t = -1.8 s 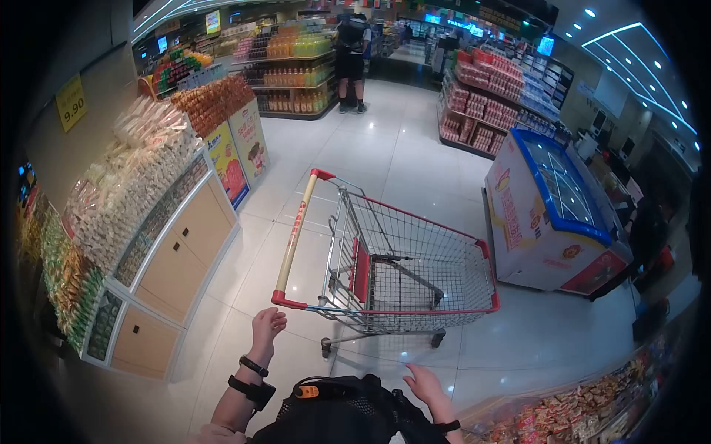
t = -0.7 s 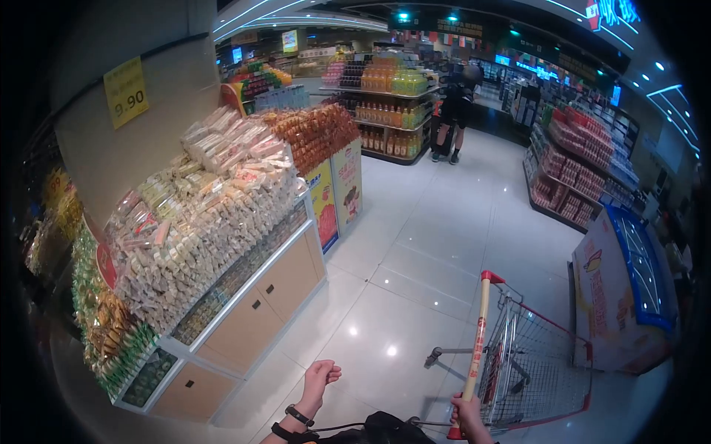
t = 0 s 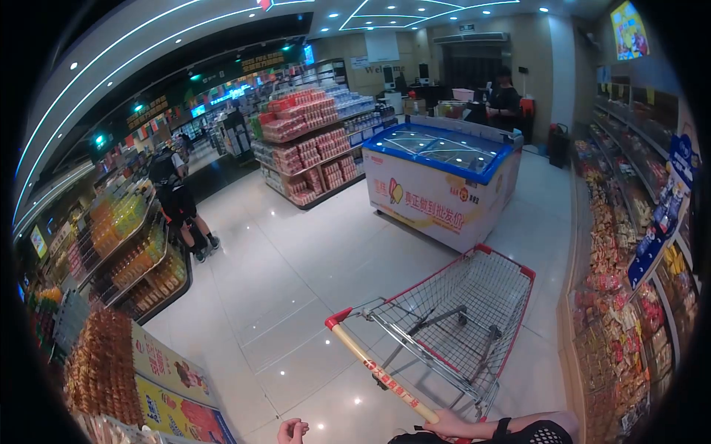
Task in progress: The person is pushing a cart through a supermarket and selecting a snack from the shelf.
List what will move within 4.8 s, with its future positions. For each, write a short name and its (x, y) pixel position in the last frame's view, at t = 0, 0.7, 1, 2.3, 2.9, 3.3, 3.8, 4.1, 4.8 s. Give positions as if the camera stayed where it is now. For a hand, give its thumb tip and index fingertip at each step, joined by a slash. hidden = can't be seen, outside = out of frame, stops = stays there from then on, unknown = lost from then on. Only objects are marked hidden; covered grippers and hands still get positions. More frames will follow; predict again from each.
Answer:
wire shopping cart with red trim: (447, 327) (394, 329) (380, 336) hidden hidden hidden (472, 358) (504, 390) (549, 390)
left hand: (300, 421)/(302, 418) (312, 355)/(311, 341) (302, 355)/(306, 347) unknown
right hand: (424, 426)/(429, 426) outside (347, 437)/(354, 436) unknown

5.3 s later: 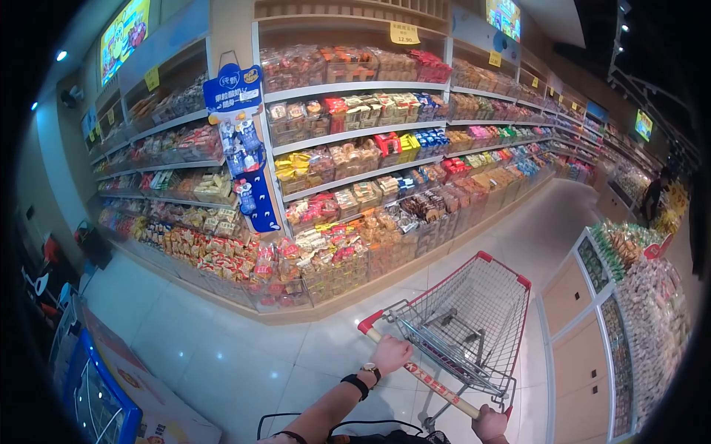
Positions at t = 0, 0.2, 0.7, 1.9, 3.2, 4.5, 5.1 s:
wire shopping cart with red trim: (464, 324) (461, 319) (489, 281) (464, 226) (495, 207) hidden hidden
left hand: (410, 349)/(404, 354) (413, 344)/(407, 348) (454, 322)/(434, 327) (436, 242)/(424, 249) (475, 219)/(466, 224) unknown
right hand: (477, 417)/(481, 413) (483, 410)/(489, 409) (517, 363)/(520, 354) (486, 295)/(489, 293) (521, 256)/(522, 254) unknown

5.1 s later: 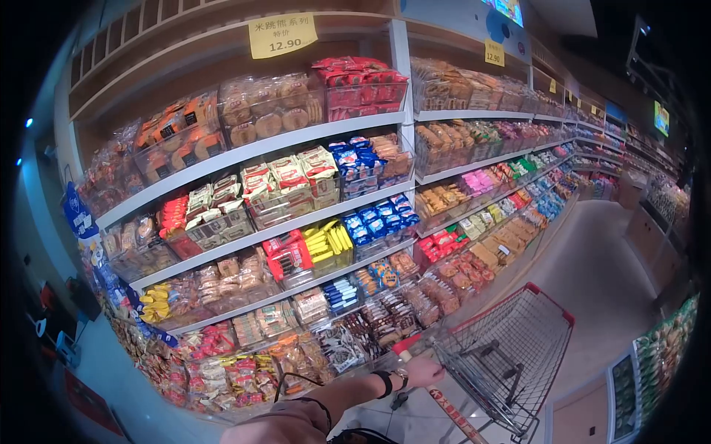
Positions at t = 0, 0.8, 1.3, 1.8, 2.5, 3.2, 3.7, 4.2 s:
wire shopping cart with red trim: hidden (518, 350) (539, 338) (547, 325) (556, 315) (576, 286) (579, 277) (581, 270)

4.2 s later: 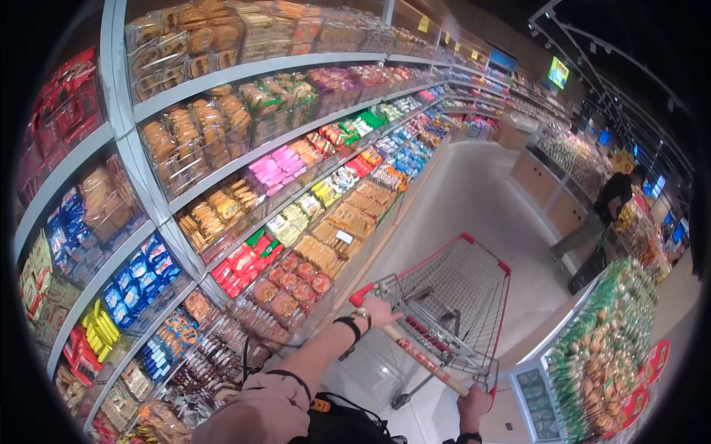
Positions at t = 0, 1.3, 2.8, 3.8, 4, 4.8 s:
wire shopping cart with red trim: (450, 305) (442, 308) (460, 294) (447, 231) (448, 225) (465, 201)
left hand: (405, 315)/(385, 313) (401, 332)/(385, 337) (419, 319)/(409, 325) (417, 249)/(409, 258) (419, 242)/(411, 251) (445, 222)/(439, 229)
right hand: (467, 394)/(471, 393) (478, 395)/(481, 394) (504, 366)/(505, 366) (494, 299)/(495, 297) (494, 292)/(495, 290) (510, 253)/(511, 251)

